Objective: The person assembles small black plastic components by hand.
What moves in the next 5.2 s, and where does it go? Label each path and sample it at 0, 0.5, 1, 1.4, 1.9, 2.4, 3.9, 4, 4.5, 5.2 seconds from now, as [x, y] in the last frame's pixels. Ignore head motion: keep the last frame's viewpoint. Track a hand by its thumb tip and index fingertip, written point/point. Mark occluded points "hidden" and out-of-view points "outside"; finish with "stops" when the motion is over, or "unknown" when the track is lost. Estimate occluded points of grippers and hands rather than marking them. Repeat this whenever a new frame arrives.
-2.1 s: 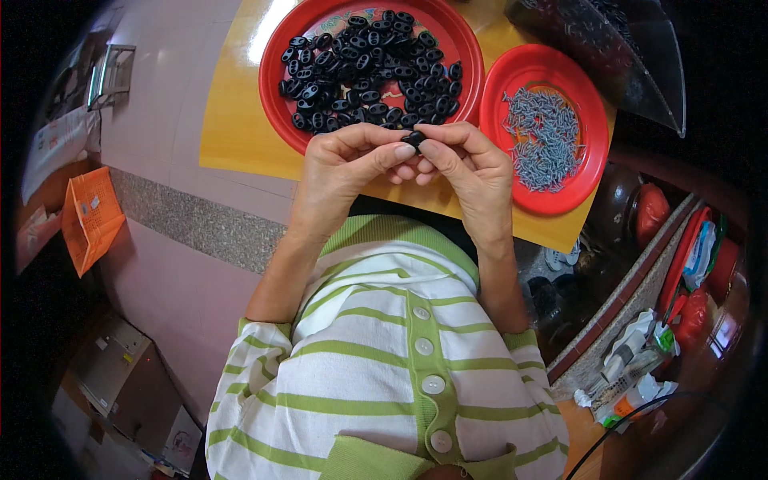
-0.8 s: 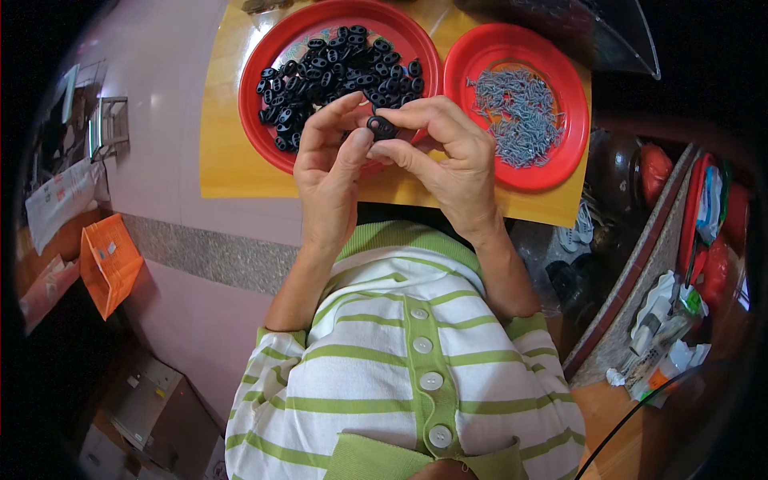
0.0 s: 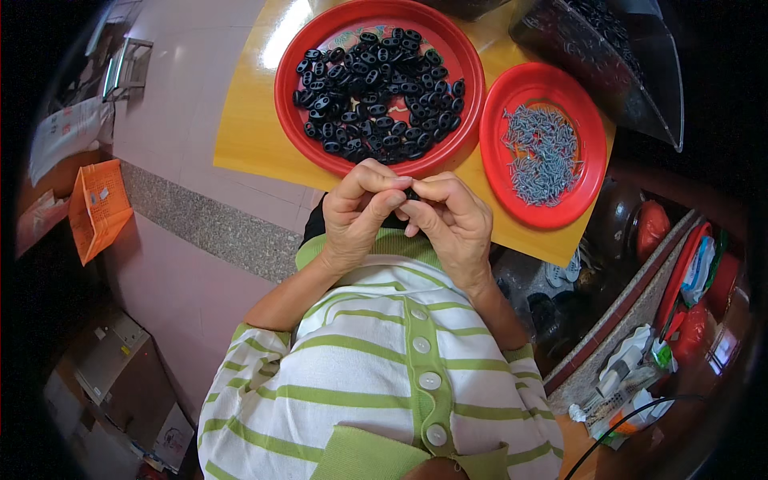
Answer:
black plastic cord lock: [410, 193] [671, 74] hidden hidden hidden hidden hidden hidden hidden hidden
small black plastic insert: hidden hidden hidden hidden hidden hidden hidden hidden [450, 137] [432, 143]
small metal spring: hidden hidden hidden hidden hidden hidden hidden hidden [470, 139] [442, 146]
left hand: [397, 194]/[404, 182] [366, 105]/[372, 91] [384, 107]/[373, 96] [379, 97]/[379, 89] [420, 128]/[424, 119] [441, 152]/[447, 141] [51, 142]/[80, 100] unknown
right hand: [407, 206]/[412, 188] [665, 80]/[672, 73] [592, 105]/[597, 89] [517, 123]/[520, 113] [506, 127]/[512, 129] [526, 128]/[530, 126] [476, 164]/[479, 159] [480, 159]/[482, 156] [485, 148]/[480, 137] [460, 149]/[456, 136]

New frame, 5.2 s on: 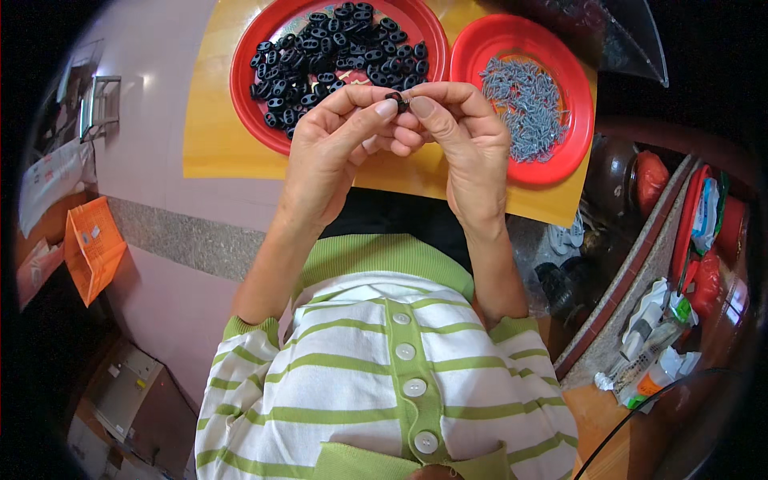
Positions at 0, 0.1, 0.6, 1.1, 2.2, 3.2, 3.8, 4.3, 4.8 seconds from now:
small black plastic insert: [395, 102] [396, 99] [398, 105] [385, 128] [361, 173] [370, 179] [337, 87] [370, 92] [368, 74]
small metal spring: [406, 102] [405, 99] [406, 105] [394, 128] [374, 175] [384, 181] [351, 89] [383, 91] [382, 76]
black oval plastic housing: hidden hidden hidden hidden hidden [365, 103] [390, 86] [399, 78] [405, 72]
left hand: [382, 102]/[395, 97] [383, 100]/[396, 95] [390, 108]/[402, 103] [378, 131]/[385, 122] [357, 176]/[361, 170] [363, 183]/[368, 175] [331, 93]/[339, 85] [367, 95]/[370, 84] [364, 74]/[370, 72]
right hand: [426, 101]/[420, 90] [423, 100]/[418, 88] [420, 110]/[417, 100] [409, 131]/[405, 123] [367, 91]/[370, 80] [376, 113]/[371, 95] [402, 93]/[397, 73] [406, 81]/[406, 60] [415, 76]/[410, 57]

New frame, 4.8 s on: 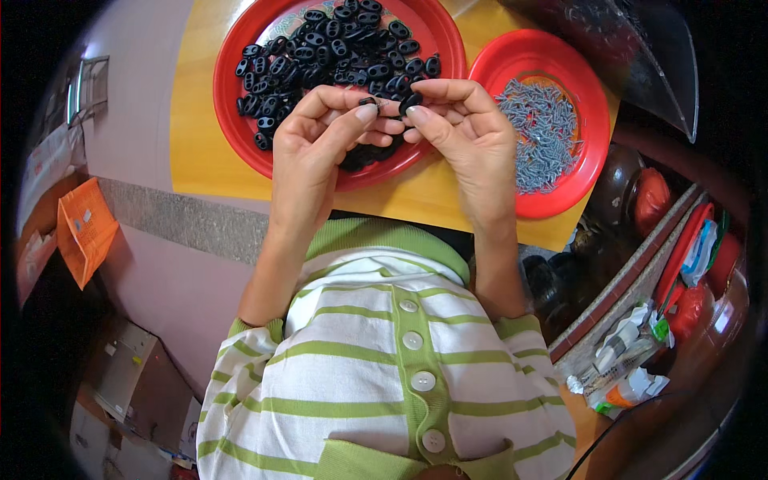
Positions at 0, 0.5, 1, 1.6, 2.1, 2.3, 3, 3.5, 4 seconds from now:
small black plastic insert: [368, 103] [367, 115] [376, 137] [384, 142] [385, 142] [402, 155] [400, 222] [408, 235] [455, 118]
black oval plastic housing: [410, 103] [397, 113] [390, 139] [394, 142] [395, 141] [412, 154] [407, 220] [413, 234] [461, 115]
left hand: [364, 105]/[370, 99] [366, 119]/[368, 112] [368, 145]/[373, 131] [357, 139]/[369, 132] [358, 145]/[370, 137] [365, 147]/[378, 111] [392, 236]/[401, 202] [398, 248]/[407, 220] [410, 172]/[412, 95]
right hand: [422, 111]/[419, 83] [412, 123]/[404, 95] [403, 151]/[396, 122] [394, 168]/[405, 129] [399, 166]/[418, 138] [408, 179]/[428, 144] [405, 232]/[413, 201] [416, 244]/[420, 220] [459, 136]/[469, 102]

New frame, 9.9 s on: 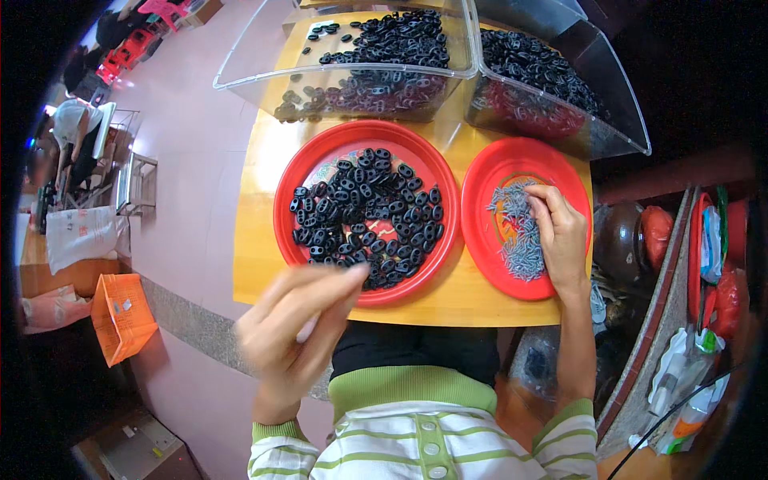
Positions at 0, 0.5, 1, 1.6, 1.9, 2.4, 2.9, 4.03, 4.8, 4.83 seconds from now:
small black plastic insert: hidden hidden [401, 283] [422, 277] [418, 279] [420, 275] [417, 268] [405, 297] [386, 303] [386, 302]
small metal spring: hidden hidden [507, 219] [451, 272] [435, 276] [431, 274] [426, 267] [413, 299] [398, 304] [398, 304]
left hand: [340, 302]/[345, 283] [377, 223]/[375, 211] [395, 289]/[392, 275] [416, 282]/[424, 274] [411, 282]/[416, 264] [416, 281]/[421, 271] [413, 274]/[420, 264] [402, 303]/[410, 293] [385, 308]/[388, 300] [385, 308]/[389, 301]
right hand: [534, 202]/[531, 193] [536, 216]/[533, 203] [526, 224]/[526, 218] [466, 273]/[461, 265] [451, 276]/[445, 269] [447, 271]/[440, 264] [437, 263]/[431, 256] [423, 301]/[416, 291] [365, 237]/[366, 227] [365, 235]/[366, 225]

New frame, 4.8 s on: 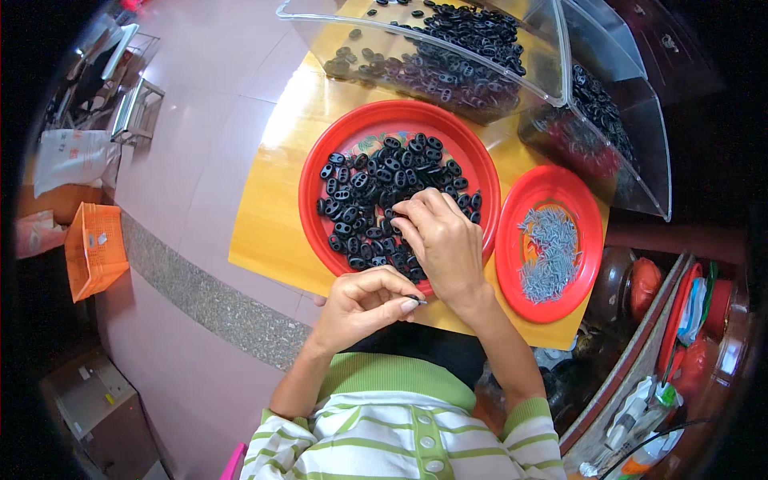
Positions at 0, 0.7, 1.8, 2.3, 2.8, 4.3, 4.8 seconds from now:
small black plastic insert: [413, 298] [411, 290] [431, 271] [439, 266] [452, 259] [472, 307] [508, 237]
black oval plastic housing: hidden [409, 232] [449, 269] [453, 265] [458, 258] [477, 309] [513, 239]
left hand: [410, 303]/[416, 296] [410, 296]/[417, 290] [433, 277]/[431, 273] [436, 273]/[440, 263] [445, 265]/[453, 253] [459, 312]/[465, 298] [452, 272]/[464, 244]
right hand: [402, 222]/[406, 212] [420, 240]/[425, 231] [464, 278]/[460, 259] [467, 276]/[463, 258] [467, 270]/[466, 254] [476, 323]/[486, 293] [511, 253]/[521, 231]

